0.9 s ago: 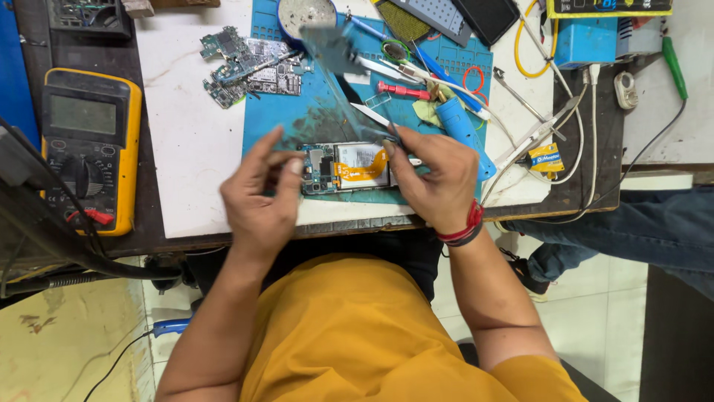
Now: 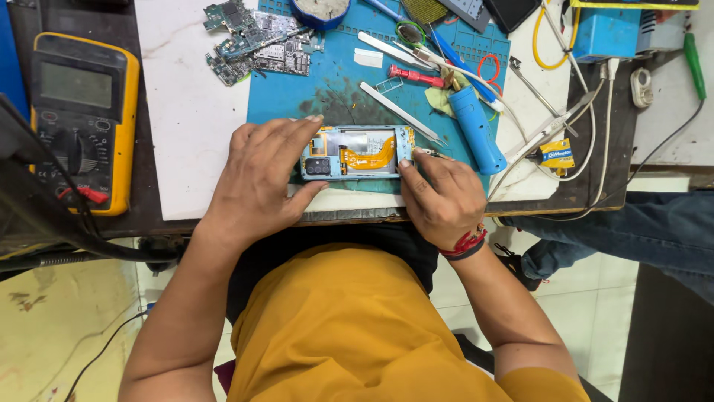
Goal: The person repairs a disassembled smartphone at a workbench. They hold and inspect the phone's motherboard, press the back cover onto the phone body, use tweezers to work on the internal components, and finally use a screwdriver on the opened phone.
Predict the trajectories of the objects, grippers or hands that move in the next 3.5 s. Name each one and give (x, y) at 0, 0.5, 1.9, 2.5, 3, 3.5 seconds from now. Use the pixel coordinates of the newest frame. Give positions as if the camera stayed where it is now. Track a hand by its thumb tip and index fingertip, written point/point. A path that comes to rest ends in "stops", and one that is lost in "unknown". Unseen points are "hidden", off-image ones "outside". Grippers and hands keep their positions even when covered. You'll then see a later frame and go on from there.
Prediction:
left hand: (324, 187)/(317, 116) (325, 185)/(321, 120) (326, 181)/(315, 141) (323, 184)/(319, 122) (324, 186)/(305, 147) (320, 211)/(306, 190)
right hand: (407, 174)/(403, 159) (409, 183)/(408, 165) (365, 181)/(361, 119) (348, 182)/(340, 121) (388, 184)/(386, 131) (418, 152)/(441, 116)

